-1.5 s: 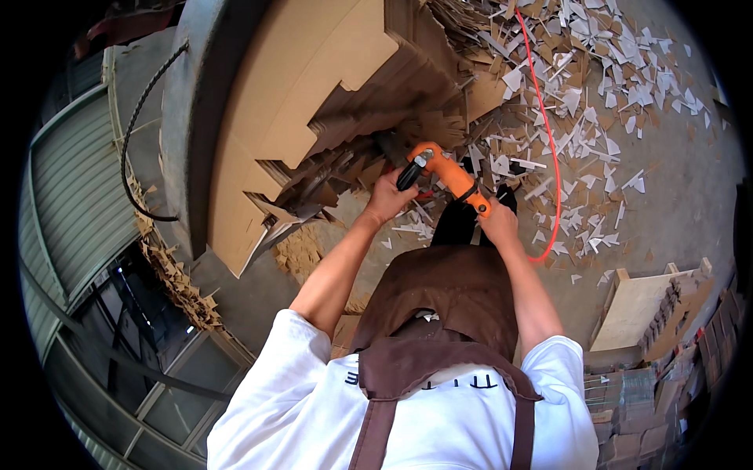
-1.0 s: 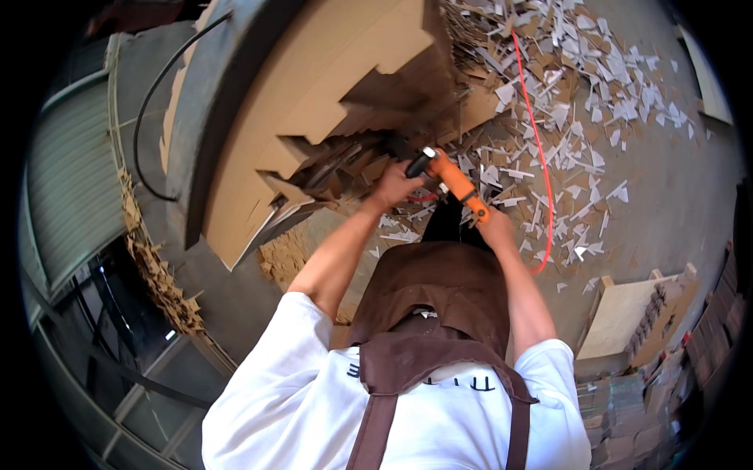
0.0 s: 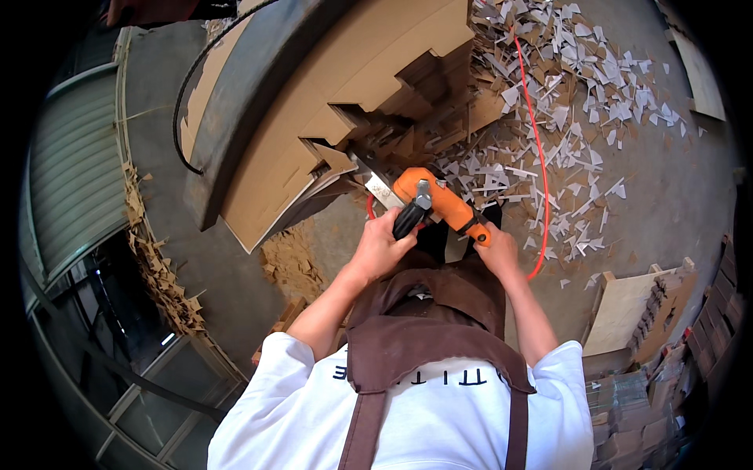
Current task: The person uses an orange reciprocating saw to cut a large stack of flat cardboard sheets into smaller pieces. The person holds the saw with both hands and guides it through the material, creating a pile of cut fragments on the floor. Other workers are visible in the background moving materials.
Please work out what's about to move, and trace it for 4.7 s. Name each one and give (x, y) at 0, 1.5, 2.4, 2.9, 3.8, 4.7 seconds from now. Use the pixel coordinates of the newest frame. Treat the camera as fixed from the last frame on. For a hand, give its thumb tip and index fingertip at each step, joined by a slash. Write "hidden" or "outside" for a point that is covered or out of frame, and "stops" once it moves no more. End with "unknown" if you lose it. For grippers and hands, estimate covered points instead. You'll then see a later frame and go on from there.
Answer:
orange power saw: (424, 190) (423, 178) (425, 176) (426, 174) (435, 167) (433, 237)
left hand: (414, 231)/(403, 224) (413, 212)/(404, 208) (409, 203)/(404, 199) (414, 194)/(409, 188) (419, 181)/(415, 173) (419, 295)/(418, 275)
right hand: (475, 243)/(484, 233) (472, 229)/(480, 222) (469, 227)/(476, 219) (467, 227)/(474, 217) (471, 214)/(477, 206) (488, 295)/(497, 287)

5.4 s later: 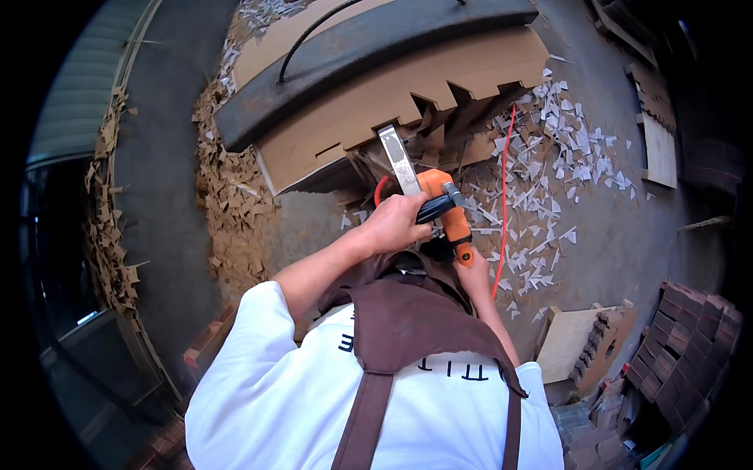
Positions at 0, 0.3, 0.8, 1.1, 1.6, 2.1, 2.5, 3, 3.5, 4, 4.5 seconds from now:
orange power saw: (434, 190) (435, 193) (431, 193) (429, 190) (432, 195) (431, 189) (429, 192) (428, 195) (424, 194) (433, 209) (422, 249)
left hand: (428, 227)/(426, 210) (430, 220)/(428, 206) (427, 216)/(423, 208) (427, 212)/(421, 203) (430, 215)/(424, 205) (426, 206)/(424, 198) (420, 204)/(418, 198) (418, 207)/(416, 200) (414, 202)/(415, 195) (429, 211)/(426, 202) (409, 296)/(410, 278)
right hand: (455, 261)/(463, 257) (453, 262)/(460, 257) (453, 255)/(460, 250) (451, 250)/(458, 244) (454, 251)/(460, 246) (452, 245)/(459, 239) (450, 244)/(455, 238) (446, 246)/(453, 239) (444, 242)/(450, 235) (450, 258)/(456, 253) (442, 315)/(451, 309)

